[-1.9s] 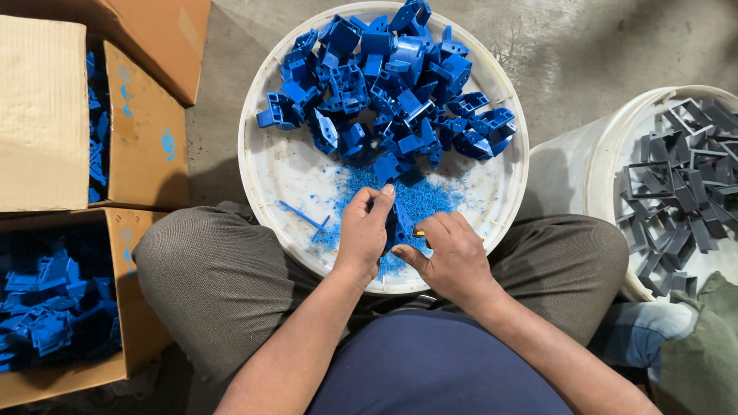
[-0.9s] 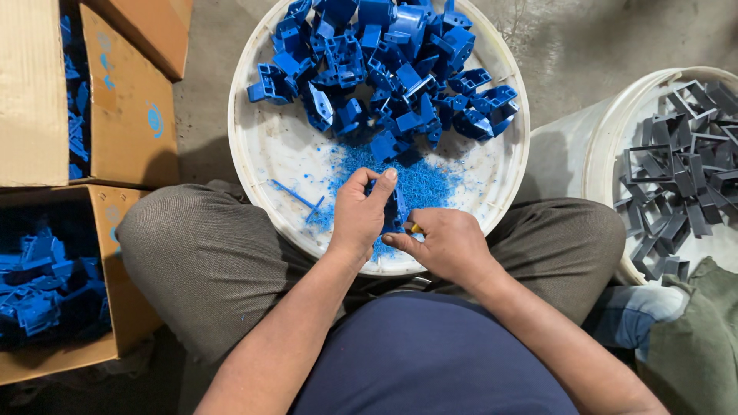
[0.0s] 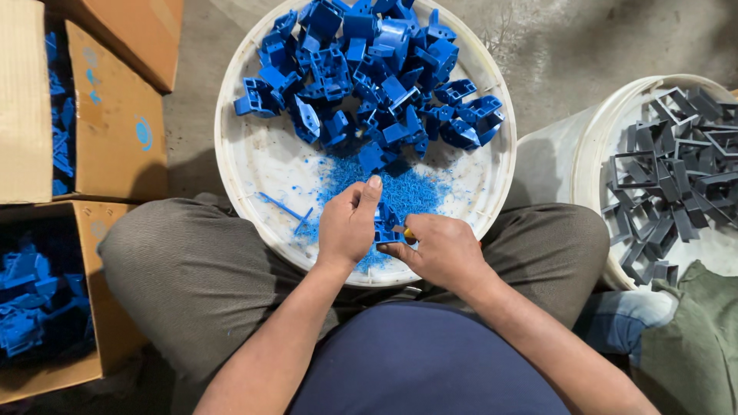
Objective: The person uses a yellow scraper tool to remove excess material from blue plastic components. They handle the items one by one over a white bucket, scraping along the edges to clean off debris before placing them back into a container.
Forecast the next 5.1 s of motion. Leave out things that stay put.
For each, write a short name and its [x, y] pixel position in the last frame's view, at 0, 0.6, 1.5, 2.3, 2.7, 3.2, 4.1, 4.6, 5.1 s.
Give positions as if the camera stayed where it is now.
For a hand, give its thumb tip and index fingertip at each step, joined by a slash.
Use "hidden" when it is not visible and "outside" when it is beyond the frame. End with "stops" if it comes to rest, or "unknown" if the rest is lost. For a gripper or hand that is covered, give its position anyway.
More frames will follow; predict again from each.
blue plastic component: [386, 227] [380, 214] [380, 218] [383, 221] [382, 213] [342, 235] [323, 213] [353, 195] [355, 205]
yellow scraper knife: [408, 233] [413, 234] [416, 212] [411, 217] [407, 237] [389, 240] [384, 237] [415, 230] [386, 229]
left hand: [376, 179]/[374, 211] [365, 180]/[371, 190] [363, 189]/[369, 196] [367, 190]/[369, 203] [364, 185]/[369, 196] [347, 199]/[335, 196] [334, 171]/[330, 171] [353, 193]/[352, 184] [340, 184]/[338, 192]
right hand: [381, 251]/[412, 237] [386, 252]/[410, 244] [389, 254]/[408, 209] [380, 249]/[409, 219] [378, 247]/[415, 247] [385, 246]/[388, 239] [405, 223]/[393, 204] [414, 246]/[397, 209] [398, 244]/[377, 218]

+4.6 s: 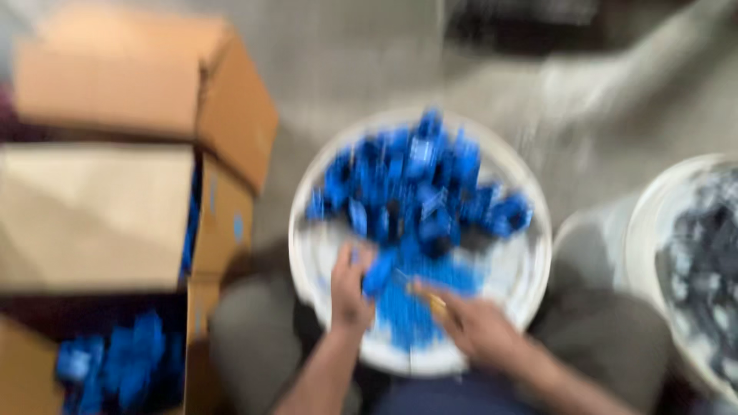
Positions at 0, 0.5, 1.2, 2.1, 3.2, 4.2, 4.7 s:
yellow scraper knife: [432, 301] [405, 301] [406, 304] [414, 298] [420, 284] [407, 291] [410, 283]
left hand: [378, 270]/[377, 263] [370, 263]/[368, 270] [371, 263]/[369, 272] [364, 260]/[362, 267] [373, 242]/[372, 241] [375, 251]/[375, 258] [379, 251]/[380, 260]
right hand: [433, 316]/[415, 283] [417, 314]/[398, 291] [420, 324]/[403, 295] [418, 308]/[404, 282] [403, 292]/[392, 266] [423, 302]/[406, 278] [425, 303]/[413, 285]

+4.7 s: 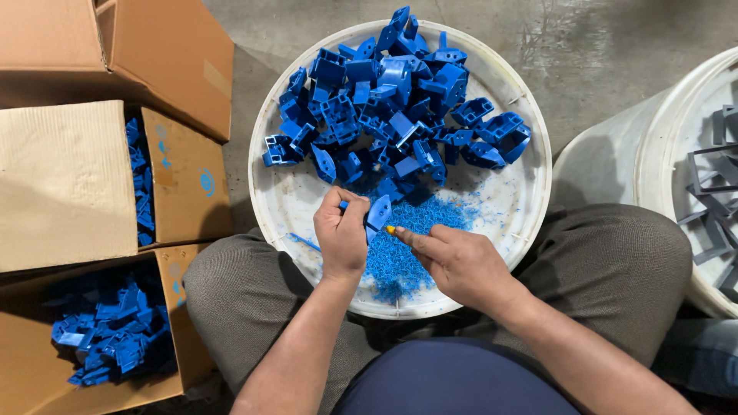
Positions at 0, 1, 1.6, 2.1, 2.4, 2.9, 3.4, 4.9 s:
blue plastic component: [377, 216] [375, 216] [371, 217] [415, 224] [408, 241] [377, 237] [384, 243] [385, 239]
yellow scraper knife: [395, 232] [396, 233] [417, 239] [436, 207] [428, 215] [406, 249] stops
left hand: [361, 198]/[363, 208] [362, 199]/[362, 211] [358, 203]/[358, 211] [398, 214]/[420, 201] [433, 263]/[413, 206] [398, 270]/[393, 227] [404, 271]/[401, 230] [416, 271]/[401, 235]
right hand: [414, 251]/[399, 233] [415, 256]/[402, 233] [418, 249]/[411, 226] [434, 225]/[435, 238] [431, 230]/[428, 240] [414, 256]/[408, 240] [412, 261]/[414, 245] [415, 258]/[417, 245]

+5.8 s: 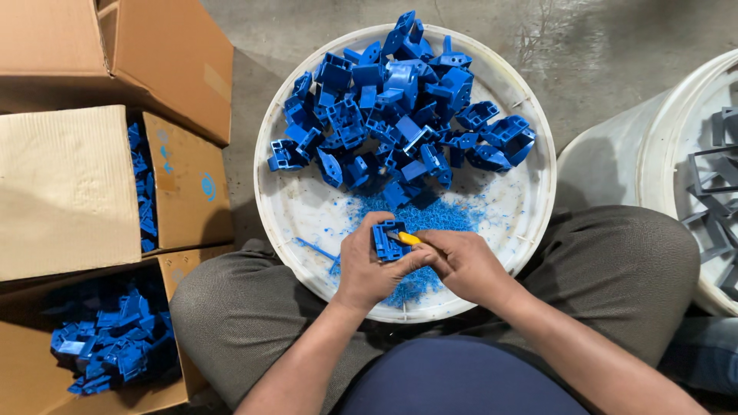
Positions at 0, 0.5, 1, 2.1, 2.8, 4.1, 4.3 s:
left hand: [430, 256]/[396, 224] [421, 268]/[402, 231] [420, 264]/[401, 230] [417, 257]/[398, 222] [412, 256]/[399, 223] [431, 263]/[397, 225] [434, 262]/[398, 226]
right hand: [416, 254]/[415, 238] [422, 255]/[423, 249] [421, 255]/[426, 251] [424, 246]/[426, 243] [422, 247]/[437, 253] [429, 252]/[418, 234] [425, 251]/[418, 232]

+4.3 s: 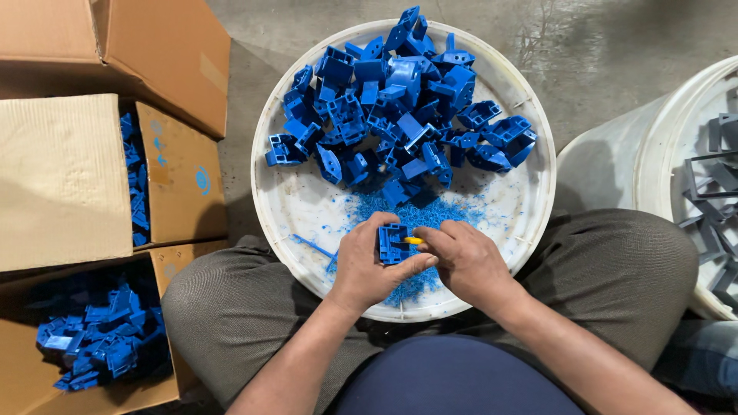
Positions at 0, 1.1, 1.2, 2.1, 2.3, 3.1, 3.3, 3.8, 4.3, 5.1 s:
right hand: [426, 251]/[419, 232] [422, 244]/[425, 256] [422, 247]/[425, 253] [421, 245]/[417, 246] [418, 254]/[418, 235] stops

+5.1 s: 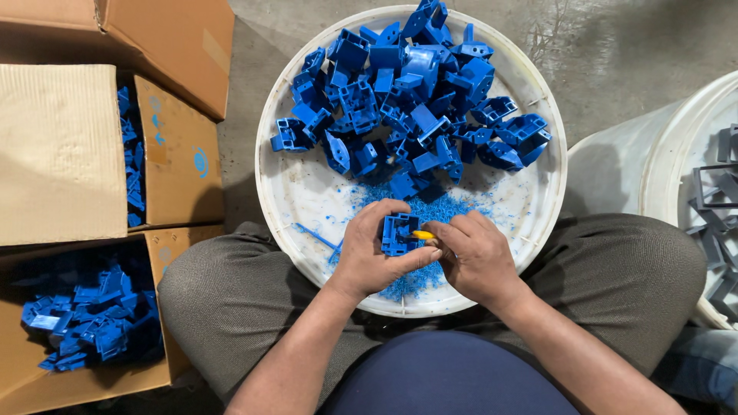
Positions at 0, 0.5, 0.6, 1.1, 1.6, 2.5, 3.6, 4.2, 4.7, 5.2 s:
blue plastic component: [400, 234] [404, 247] [404, 247] [397, 242] [396, 240] [398, 238] [393, 256] [408, 313] [429, 277] [424, 249]
yellow scraper knife: [423, 235] [420, 250] [420, 251] [415, 252] [416, 250] [419, 241] [475, 209] [490, 232] [464, 238] [459, 226]
left hand: [437, 255]/[410, 215] [430, 268]/[416, 229] [428, 272]/[417, 232] [424, 272]/[412, 232] [422, 273]/[411, 227] [432, 266]/[414, 218] [431, 287]/[394, 238] [438, 331]/[409, 287] [462, 303]/[423, 253] [444, 277]/[415, 244]
right hand: [432, 247]/[427, 225] [427, 256]/[422, 250] [427, 256]/[425, 248] [426, 264]/[423, 245] [422, 264]/[423, 240] [426, 252]/[424, 236] [462, 223]/[451, 208] [472, 248]/[461, 233] [452, 259]/[439, 248] [437, 243]/[433, 230]

